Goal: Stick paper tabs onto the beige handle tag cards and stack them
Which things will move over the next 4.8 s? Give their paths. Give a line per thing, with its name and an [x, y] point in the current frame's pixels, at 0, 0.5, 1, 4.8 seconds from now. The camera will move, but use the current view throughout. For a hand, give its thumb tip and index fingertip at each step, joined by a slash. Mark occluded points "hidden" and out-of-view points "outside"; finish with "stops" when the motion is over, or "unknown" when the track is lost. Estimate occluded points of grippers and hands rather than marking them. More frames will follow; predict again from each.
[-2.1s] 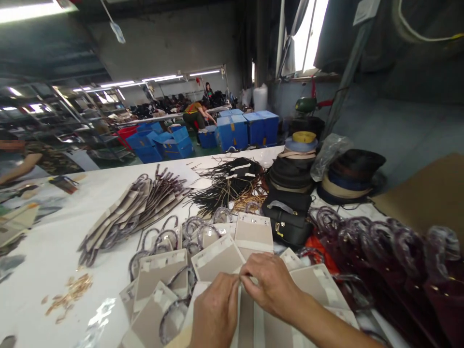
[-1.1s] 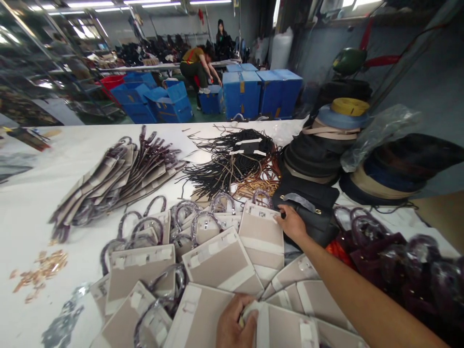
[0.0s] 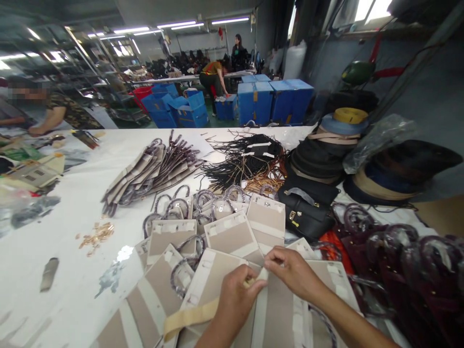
yellowish strip of paper tabs: [194, 315] [193, 302] [205, 290] hidden
left hand: [261, 282]/[256, 286] [257, 273]/[261, 276] [266, 280]/[269, 282] unknown
right hand: [267, 263]/[269, 271] [269, 266]/[269, 271] [269, 227]/[271, 232] [256, 197]/[257, 201]

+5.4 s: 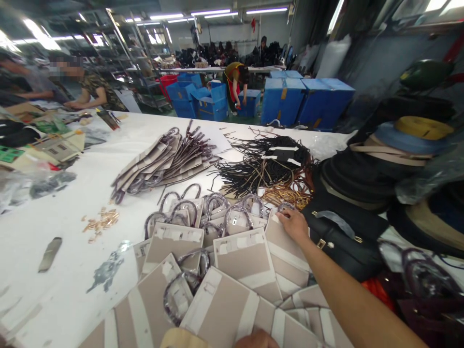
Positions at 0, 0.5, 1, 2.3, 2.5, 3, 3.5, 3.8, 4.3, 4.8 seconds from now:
yellowish strip of paper tabs: hidden outside outside [171, 297] [171, 291] [150, 310] [126, 333] outside outside outside
beige handle tag card: [286, 251] [286, 251] [286, 251] [286, 251] [286, 251] [286, 251] [282, 264] [279, 262] [297, 274] [313, 271]
beige handle tag card: [246, 263] [246, 263] [246, 263] [254, 257] [252, 266] [236, 286] [233, 276] [220, 276] stops
right hand: [279, 213]/[280, 214] [287, 277]/[282, 265] outside [262, 218]/[262, 223] [255, 220]/[255, 224] [250, 224]/[253, 216] [270, 237]/[266, 229] [273, 225]/[283, 211] [313, 245]/[313, 230] outside

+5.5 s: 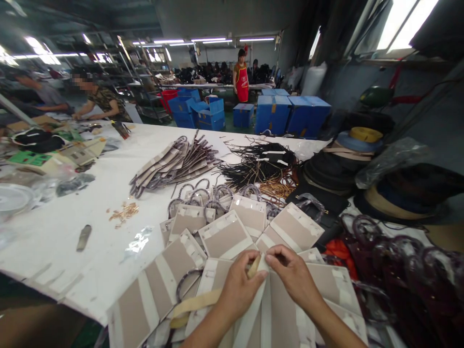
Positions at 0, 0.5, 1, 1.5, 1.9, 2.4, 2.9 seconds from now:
yellowish strip of paper tabs: [196, 303] [201, 282] [205, 265] [202, 267] [195, 273] [192, 273] [194, 266]
left hand: [264, 273]/[264, 260] [262, 258]/[265, 259] [258, 255]/[262, 260] [251, 254]/[252, 253] [248, 250]/[248, 257] [245, 253]/[247, 260] [244, 256]/[244, 265]
right hand: [268, 256]/[267, 258] [268, 251]/[265, 252] [266, 215]/[265, 218] [261, 206]/[264, 201] [259, 212]/[258, 210] [253, 247]/[253, 250] [238, 198]/[237, 201]

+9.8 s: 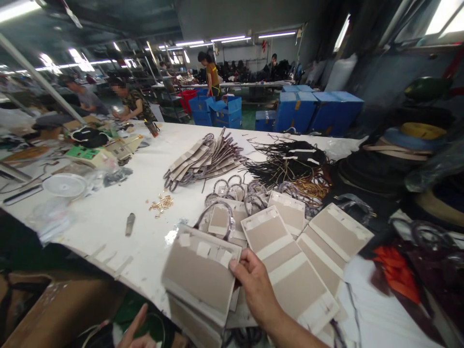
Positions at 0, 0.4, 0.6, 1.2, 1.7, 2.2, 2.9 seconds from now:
beige handle tag card: [286, 266] [282, 263] [288, 276] [327, 271] [351, 262] [285, 255] [287, 253]
beige handle tag card: [202, 278] [221, 248] [221, 248] [221, 248] [221, 248] [225, 238] [229, 234]
right hand: [232, 261]/[234, 266] [281, 221]/[273, 210] [287, 233]/[285, 224] [365, 237]/[356, 237] [388, 230]/[377, 227] [301, 215]/[299, 216] [300, 213]/[300, 215]

